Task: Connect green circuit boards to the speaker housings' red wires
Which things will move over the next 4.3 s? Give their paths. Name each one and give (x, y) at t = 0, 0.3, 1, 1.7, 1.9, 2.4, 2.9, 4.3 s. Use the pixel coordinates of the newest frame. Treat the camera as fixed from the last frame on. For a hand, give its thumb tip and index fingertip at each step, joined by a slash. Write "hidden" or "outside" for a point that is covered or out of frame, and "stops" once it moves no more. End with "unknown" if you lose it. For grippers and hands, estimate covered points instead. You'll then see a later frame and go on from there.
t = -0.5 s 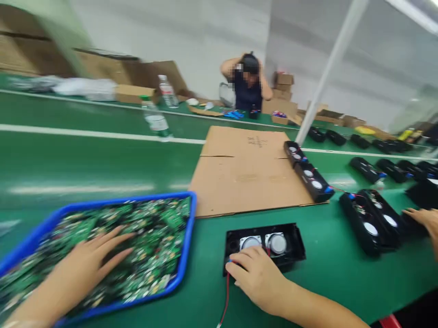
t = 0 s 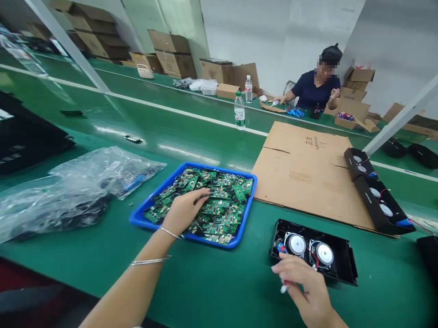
green circuit board: hidden (212, 201) (260, 248) (270, 256) (279, 256) (275, 257) (272, 266) (272, 261)
red speaker wire with white connector: (285, 285) (297, 250) (269, 251) (278, 250) (274, 260) (275, 259) hidden (273, 268)
left hand: (209, 196)/(211, 197) (198, 191)/(198, 191) (274, 222)/(271, 225) (279, 225)/(278, 228) (286, 228)/(287, 233) (289, 231)/(291, 237) (294, 237)/(296, 246) (285, 239)/(286, 243)
right hand: (285, 279)/(274, 281) (308, 245)/(302, 242) (273, 253)/(263, 258) (283, 248)/(279, 262) (274, 258)/(278, 270) (278, 255)/(275, 269) (281, 260)/(278, 274) (278, 263)/(279, 285)

